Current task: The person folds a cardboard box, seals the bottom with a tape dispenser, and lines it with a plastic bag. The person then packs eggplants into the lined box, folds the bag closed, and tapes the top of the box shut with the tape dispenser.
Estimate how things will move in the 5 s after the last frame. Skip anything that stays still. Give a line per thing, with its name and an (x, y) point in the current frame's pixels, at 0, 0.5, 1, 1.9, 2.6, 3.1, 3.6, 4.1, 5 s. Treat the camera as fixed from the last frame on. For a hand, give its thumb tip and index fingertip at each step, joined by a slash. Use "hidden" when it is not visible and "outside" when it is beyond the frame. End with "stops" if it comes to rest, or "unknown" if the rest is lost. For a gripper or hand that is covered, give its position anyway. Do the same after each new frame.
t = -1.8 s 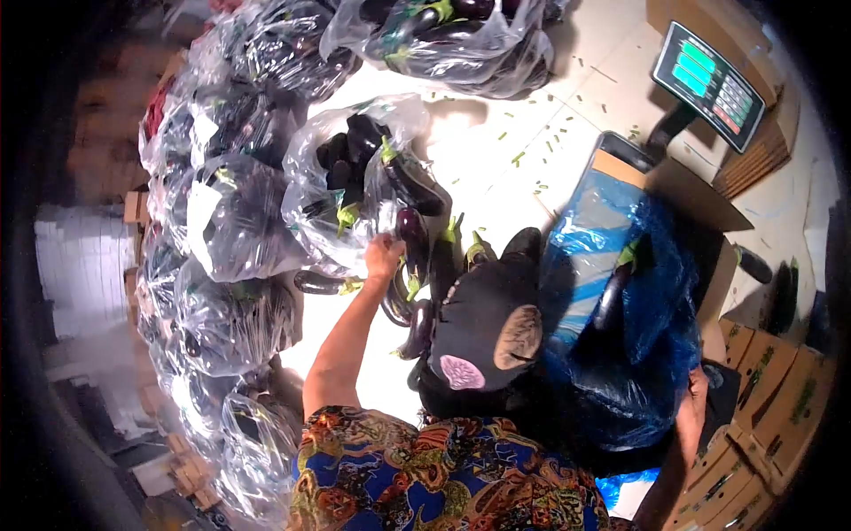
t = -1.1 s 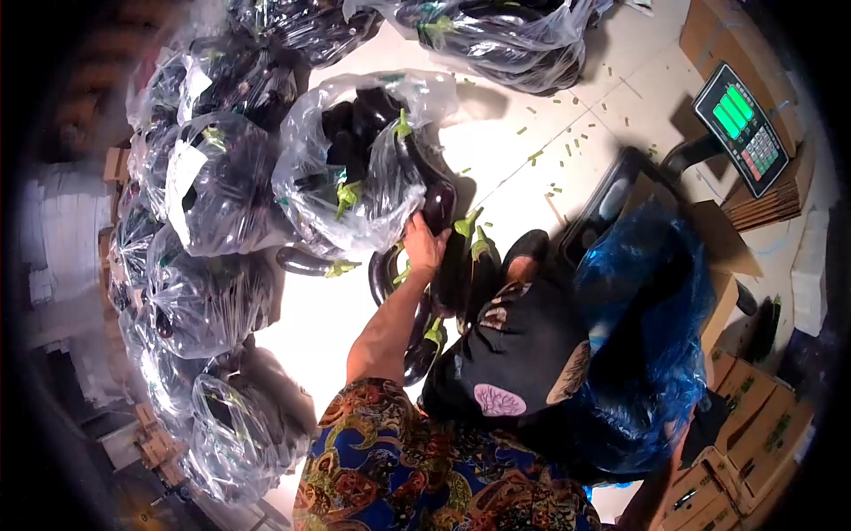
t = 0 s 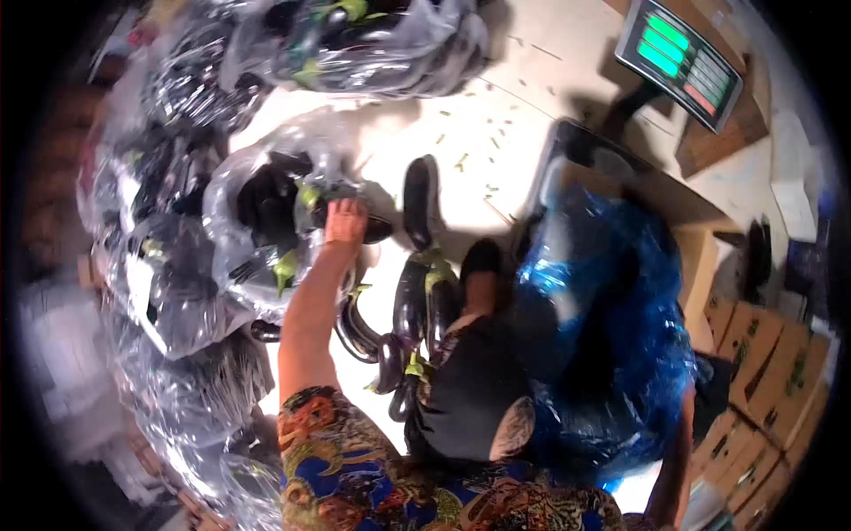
blue plastic liner bag: (605, 325) (624, 358) (706, 429) (723, 415) (719, 399) (736, 387) (696, 346) (738, 365) (697, 373)
left hand: (357, 221)/(360, 208) (511, 270)/(508, 215) (593, 385)/(578, 374) (638, 339)/(683, 317) (650, 308)/(695, 294) (635, 240)/(632, 240) (657, 326)/(671, 314) (685, 368)/(697, 353) (617, 300)/(634, 291)
right hand: (656, 376)/(665, 366) (634, 426)/(637, 408) (615, 426)/(625, 403) (601, 440)/(607, 428) (601, 426)/(627, 412) (688, 369)/(669, 350) (649, 279)/(641, 269) (618, 321)/(619, 309) (658, 260)/(665, 254)

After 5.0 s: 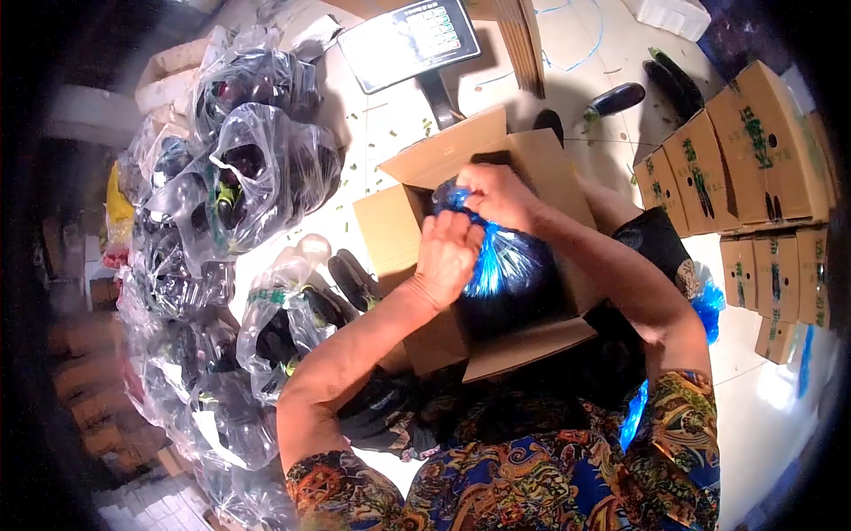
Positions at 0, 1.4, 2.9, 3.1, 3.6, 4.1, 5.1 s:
cardboard box with green print: (479, 247) (480, 234) (472, 237) (479, 235) (489, 237) (482, 226) (479, 223)
blue plastic liner bag: (495, 263) (473, 231) (473, 231) (473, 231) hidden hidden hidden
left hand: (467, 253)/(473, 237) (462, 220)/(470, 175) (411, 169)/(389, 148) (452, 161)/(419, 131) (475, 173)/(467, 135) (483, 158)/(470, 133) (484, 146)/(477, 130)
right hand: (472, 199)/(470, 191) (515, 345)/(505, 311) (498, 261)/(493, 220) (500, 252)/(498, 213) (504, 241)/(495, 208) (591, 187)/(593, 179) (637, 247)/(640, 230)

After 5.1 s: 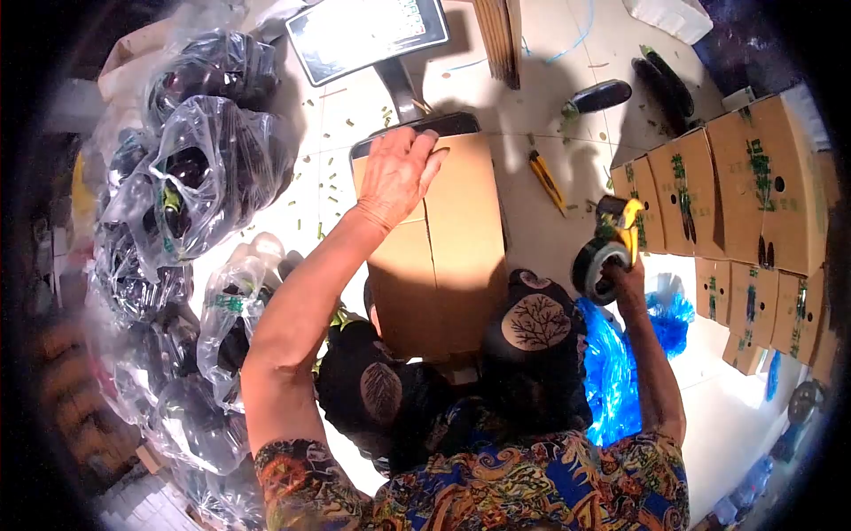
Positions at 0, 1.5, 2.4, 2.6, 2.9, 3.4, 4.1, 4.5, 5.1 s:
cardboard box with green print: (433, 239) (445, 237) (445, 237) (445, 237) (445, 237) (419, 218) (427, 224) (426, 222) (428, 240)
yellow tape dispenser: (608, 250) (342, 241) (343, 256) (346, 252) (360, 240) (380, 229) (390, 217) (391, 211) (538, 227)
left hand: (441, 155)/(434, 136) (344, 219)/(364, 216) (331, 234)/(337, 248) (374, 226)/(372, 235) (391, 225)/(387, 212) (421, 150)/(412, 130) (475, 145)/(501, 128) (481, 143)/(486, 141) (483, 149)/(482, 144)
right hand: (608, 266)/(613, 247) (426, 258)/(419, 194) (458, 254)/(435, 216) (462, 257)/(437, 215) (465, 257)/(440, 209) (452, 247)/(447, 218) (455, 238)/(452, 213) (462, 244)/(458, 213) (576, 248)/(572, 209)

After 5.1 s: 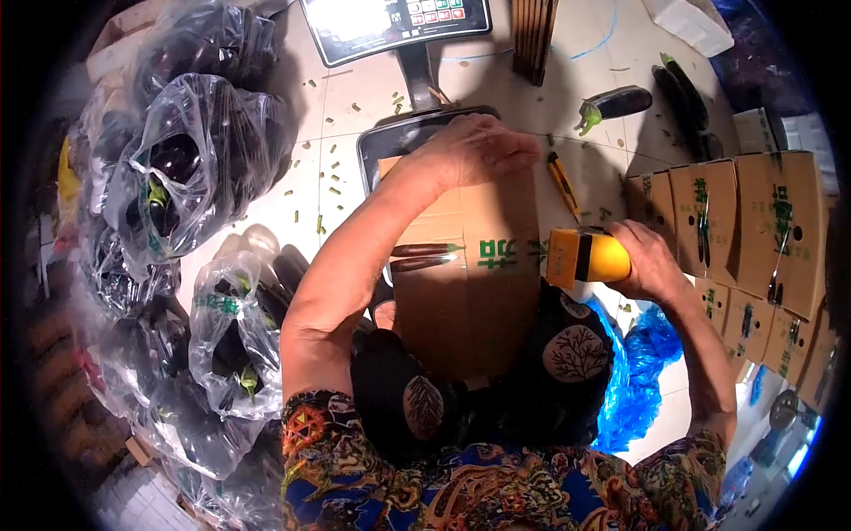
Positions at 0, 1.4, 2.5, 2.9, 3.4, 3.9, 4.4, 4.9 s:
cardboard box with green print: (463, 259) (419, 237) (434, 227) (456, 231) (402, 211) stops
yellow tape dispenser: (585, 258) (374, 210) (527, 254) (567, 261) (373, 201) (496, 234) (561, 264) (467, 208)
left hand: (527, 160)/(523, 153) (354, 178)/(378, 171) (360, 166)/(375, 180) (388, 172)/(418, 182) (351, 132)/(359, 127) (331, 132)/(323, 157) (330, 130)/(320, 161) (333, 133)/(328, 157)
right hand: (607, 270)/(609, 232) (426, 241)/(422, 189) (540, 274)/(549, 239) (575, 279)/(582, 241) (423, 227)/(429, 185) (525, 263)/(533, 220) (564, 284)/(576, 252) (497, 201)/(494, 203)

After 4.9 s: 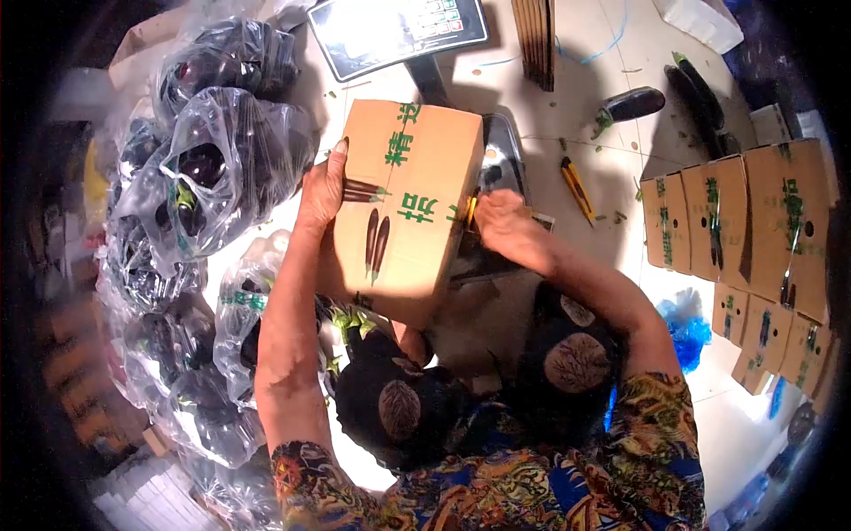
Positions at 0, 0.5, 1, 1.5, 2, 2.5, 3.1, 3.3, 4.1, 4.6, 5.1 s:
cardboard box with green print: (402, 212) (477, 228) (481, 242) (454, 248) (457, 255) (504, 241) stops
yellow tape dispenser: (476, 212) (649, 188) (555, 202) (528, 196) (591, 231) (480, 228) (443, 256) (423, 271) (410, 268) (420, 262) (440, 261)
left hand: (343, 144)/(342, 165) (490, 207)/(466, 142) (383, 238)/(391, 232) (355, 281)/(372, 274) (341, 178)/(372, 184) (355, 204)/(409, 203) (362, 234)/(399, 252) (378, 250)/(396, 257) (311, 236)/(323, 249) (405, 232)/(406, 238) (411, 202)/(414, 191)
right hand: (505, 206)/(502, 207) (667, 179)/(649, 168) (566, 186)/(552, 160) (548, 179)/(529, 169) (618, 212)/(596, 195) (488, 292)/(492, 200) (462, 300)/(460, 231) (453, 310)/(440, 250) (429, 308)/(442, 259) (442, 288)/(438, 246) (466, 283)/(453, 239)

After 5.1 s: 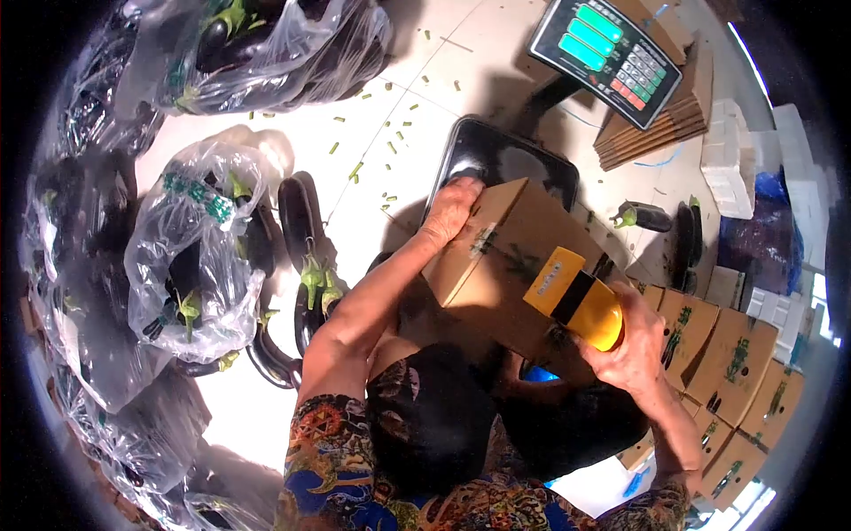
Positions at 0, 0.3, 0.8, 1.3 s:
cardboard box with green print: (512, 272) (525, 282) (543, 291) (560, 299)
yellow tape dispenser: (574, 299) (577, 308) (642, 366) (621, 353)
left hand: (474, 196)/(479, 186) (538, 200)/(538, 169) (552, 200)/(533, 171) (565, 206)/(542, 174)
right hand: (590, 328)/(609, 291) (587, 338)/(614, 303) (643, 385)/(663, 360) (618, 371)/(638, 347)

